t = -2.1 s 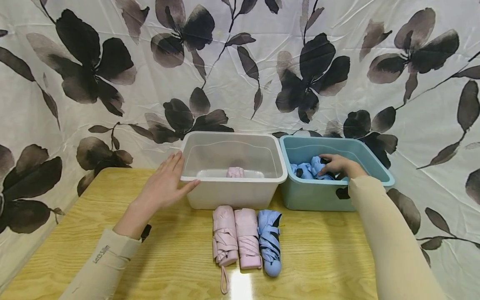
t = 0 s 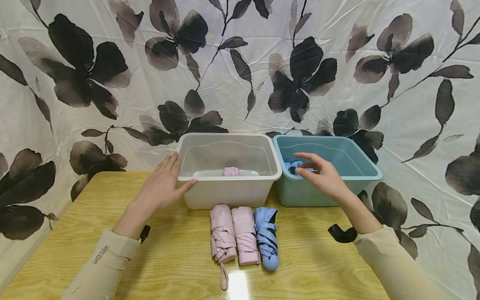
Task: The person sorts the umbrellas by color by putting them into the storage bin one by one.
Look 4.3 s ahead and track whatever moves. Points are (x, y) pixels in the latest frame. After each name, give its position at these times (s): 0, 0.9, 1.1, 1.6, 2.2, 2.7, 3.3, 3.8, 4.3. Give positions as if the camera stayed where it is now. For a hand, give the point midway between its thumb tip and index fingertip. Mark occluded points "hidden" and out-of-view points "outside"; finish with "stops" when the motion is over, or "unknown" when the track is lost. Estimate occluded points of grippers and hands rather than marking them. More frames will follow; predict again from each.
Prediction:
blue folded umbrella: (266, 238) (266, 238) (266, 238) (266, 238) (268, 238) (270, 236) (272, 228) (284, 211) (309, 193)
right hand: (288, 161) (259, 207) (255, 214) (250, 220) (255, 219) (257, 218) (261, 212) (276, 199) (304, 178)

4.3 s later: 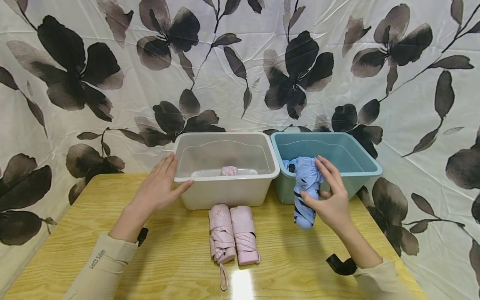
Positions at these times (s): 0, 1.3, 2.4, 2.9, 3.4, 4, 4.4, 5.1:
blue folded umbrella: (307, 191) (341, 147) (323, 163) (325, 165) stops
right hand: (301, 176) (336, 133) (313, 162) (314, 165) (315, 162) (311, 149) (305, 146) (275, 168)

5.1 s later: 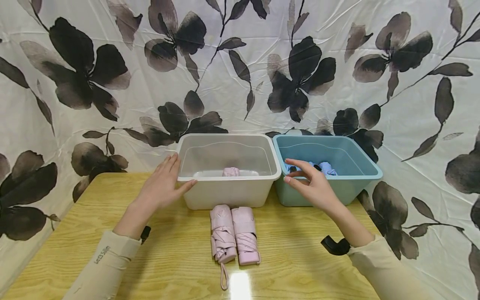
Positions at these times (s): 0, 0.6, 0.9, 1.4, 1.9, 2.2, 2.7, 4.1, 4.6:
pink folded umbrella: (246, 236) (246, 236) (246, 236) (246, 236) (245, 236) (246, 236) (247, 235) (254, 177) (251, 146)
right hand: (278, 169) (251, 195) (242, 206) (232, 221) (230, 224) (233, 222) (237, 221) (248, 164) (245, 134)

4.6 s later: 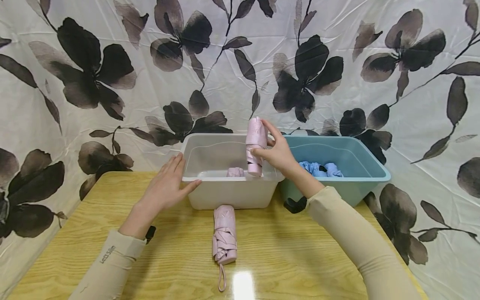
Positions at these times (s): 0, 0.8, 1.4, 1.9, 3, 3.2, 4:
pink folded umbrella: (256, 147) (246, 163) (241, 168) (244, 170) (249, 170) stops
right hand: (249, 134) (237, 156) (234, 167) (232, 168) (230, 157) (233, 162) (225, 207)

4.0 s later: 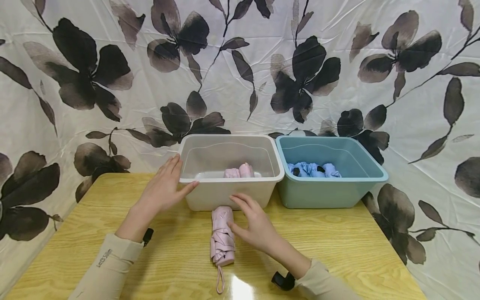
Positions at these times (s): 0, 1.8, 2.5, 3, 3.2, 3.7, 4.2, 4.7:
pink folded umbrella with wrist strap: (222, 236) (222, 238) (227, 229) (236, 202) (240, 184) (240, 146) (226, 145) (218, 165)
right hand: (223, 208) (212, 224) (219, 218) (230, 194) (235, 176) (236, 134) (221, 135) (208, 161)

